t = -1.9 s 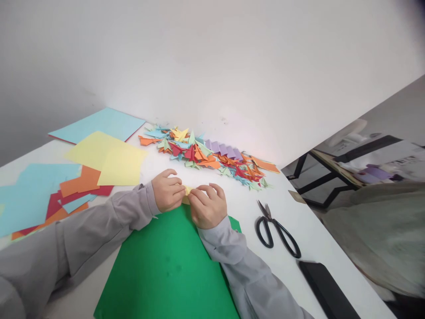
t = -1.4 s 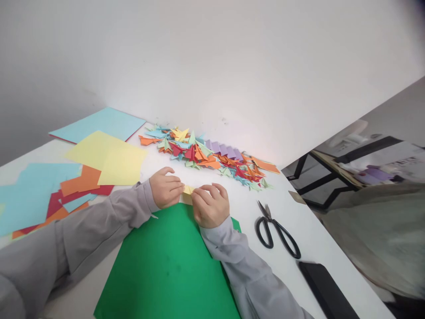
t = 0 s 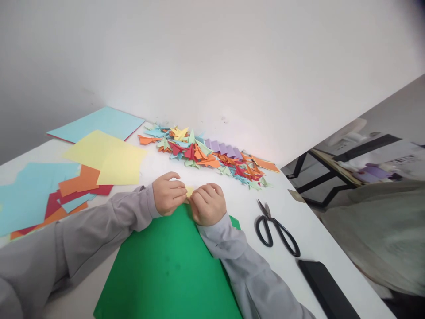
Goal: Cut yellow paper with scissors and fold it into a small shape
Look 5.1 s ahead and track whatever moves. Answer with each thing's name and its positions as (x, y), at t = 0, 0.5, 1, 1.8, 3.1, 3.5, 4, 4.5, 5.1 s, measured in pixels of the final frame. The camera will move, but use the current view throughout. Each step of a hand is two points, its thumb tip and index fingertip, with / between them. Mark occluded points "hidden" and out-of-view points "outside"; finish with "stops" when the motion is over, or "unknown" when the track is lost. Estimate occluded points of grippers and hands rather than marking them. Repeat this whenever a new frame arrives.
left hand: (185, 197)/(184, 200) (181, 192)/(184, 194) (185, 193)/(189, 191) (181, 189)/(190, 190) (188, 174)/(186, 178) (188, 177)/(188, 179) (187, 181)/(189, 177) stops
right hand: (189, 195)/(192, 202) (201, 190)/(206, 196) (197, 194)/(194, 195) (195, 197)/(190, 196) (194, 187)/(196, 195) (197, 185)/(195, 183) (198, 185)/(195, 179) (196, 184)/(193, 178) (200, 188)/(200, 181)

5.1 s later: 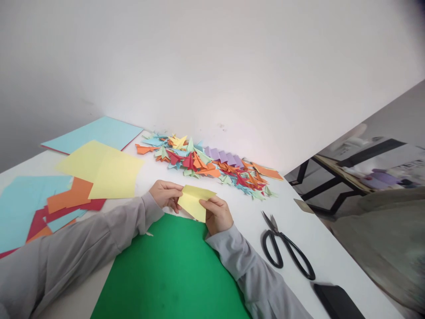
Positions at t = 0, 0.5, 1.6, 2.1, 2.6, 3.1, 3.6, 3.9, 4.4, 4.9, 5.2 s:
small yellow paper square: (195, 202) (193, 201) (195, 196) (193, 198) (193, 200) (195, 198) (194, 204) (192, 211) (190, 214) (189, 216) (188, 217)
left hand: (185, 196)/(188, 193) (182, 194)/(185, 190) (190, 198)/(184, 195) (190, 198)/(182, 197) (190, 199)/(182, 200) (192, 204)/(184, 204) (191, 199)/(185, 201) (191, 204)/(187, 206) stops
right hand: (199, 202)/(198, 195) (198, 201)/(195, 194) (189, 198)/(188, 204) (189, 199)/(187, 208) (186, 201)/(188, 210) (188, 200)/(189, 211) (187, 201)/(188, 200) (187, 202)/(189, 203) (188, 202)/(190, 204) (186, 205)/(189, 206) (187, 203)/(191, 209)

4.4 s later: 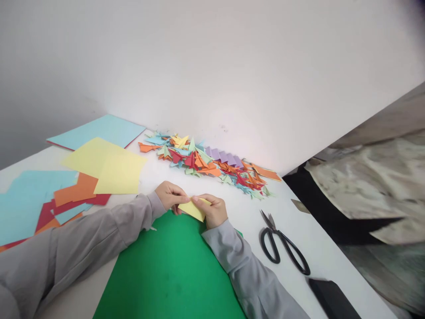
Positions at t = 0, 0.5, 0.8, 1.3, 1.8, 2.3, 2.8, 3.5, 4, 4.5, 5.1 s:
small yellow paper square: (193, 209) (191, 211) (191, 212) (195, 209) (194, 209) (192, 207) (195, 194) (194, 196) (198, 192) (195, 190) (194, 187)
left hand: (195, 200)/(190, 203) (192, 200)/(190, 203) (193, 201)/(190, 203) (193, 203)/(191, 200) (194, 204)/(187, 202) (193, 195)/(189, 196) (194, 196)/(185, 194) (191, 187)/(186, 196) (194, 189)/(186, 197) (188, 187)/(184, 195) (188, 183)/(184, 191)
right hand: (191, 198)/(192, 200) (189, 201)/(192, 201) (190, 199)/(193, 205) (192, 198)/(194, 201) (191, 199)/(192, 200) (196, 193)/(195, 201) (187, 201)/(189, 205) (187, 200)/(189, 211) (193, 197)/(194, 212) (197, 193)/(196, 213) (200, 190)/(196, 202)

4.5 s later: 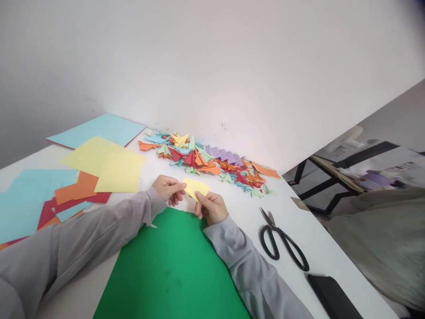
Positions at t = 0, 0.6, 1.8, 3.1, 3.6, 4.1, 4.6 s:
small yellow paper square: (195, 188) (193, 185) (194, 186) (190, 196) (186, 209) (191, 199) (196, 193)
left hand: (188, 185)/(184, 193) (188, 181)/(184, 189) (188, 183)/(184, 190) (191, 190)/(189, 193) (192, 198)/(188, 201) (189, 183)/(193, 184) (194, 191)/(191, 181)
right hand: (196, 191)/(196, 210) (200, 187)/(195, 200) (199, 191)/(198, 204) (186, 201)/(190, 216) (190, 198)/(192, 209) (196, 191)/(195, 200) (200, 186)/(193, 195)

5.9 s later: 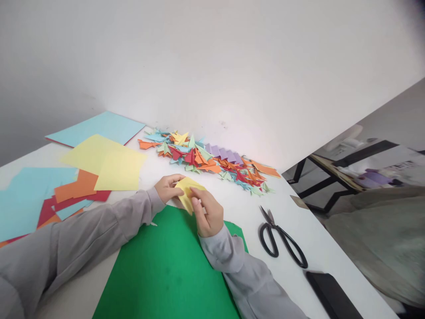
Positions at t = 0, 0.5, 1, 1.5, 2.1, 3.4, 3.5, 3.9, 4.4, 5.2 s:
small yellow paper square: (188, 193) (185, 196) (184, 201) (183, 203) (188, 202) (185, 208) (185, 208) (185, 209) stops
left hand: (186, 194)/(190, 183) (189, 193)/(188, 183) (189, 193)/(191, 187) (186, 188)/(189, 188) (186, 184)/(188, 183) (180, 196)/(181, 198) (181, 196)/(181, 198) (183, 198)/(179, 197) stops
right hand: (194, 200)/(188, 189) (199, 193)/(197, 187) (193, 195)/(190, 190) (194, 193)/(191, 192) (197, 191)/(194, 190) (194, 196)/(191, 194) (194, 196)/(191, 194) (193, 197)/(190, 193) (193, 201)/(188, 199) (195, 206)/(186, 204)

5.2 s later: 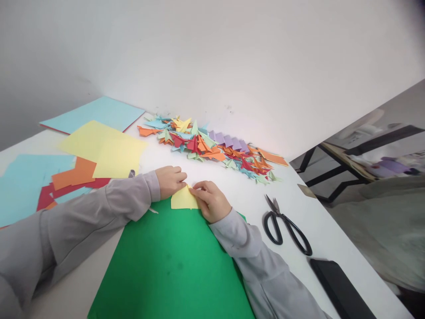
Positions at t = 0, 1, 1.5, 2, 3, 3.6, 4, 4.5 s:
left hand: (186, 186)/(182, 185) (186, 187)/(182, 185) (184, 186)/(181, 185) (181, 187)/(187, 186) (180, 186)/(189, 186) (178, 184)/(184, 181) (182, 188)/(191, 188) (180, 194)/(190, 191)

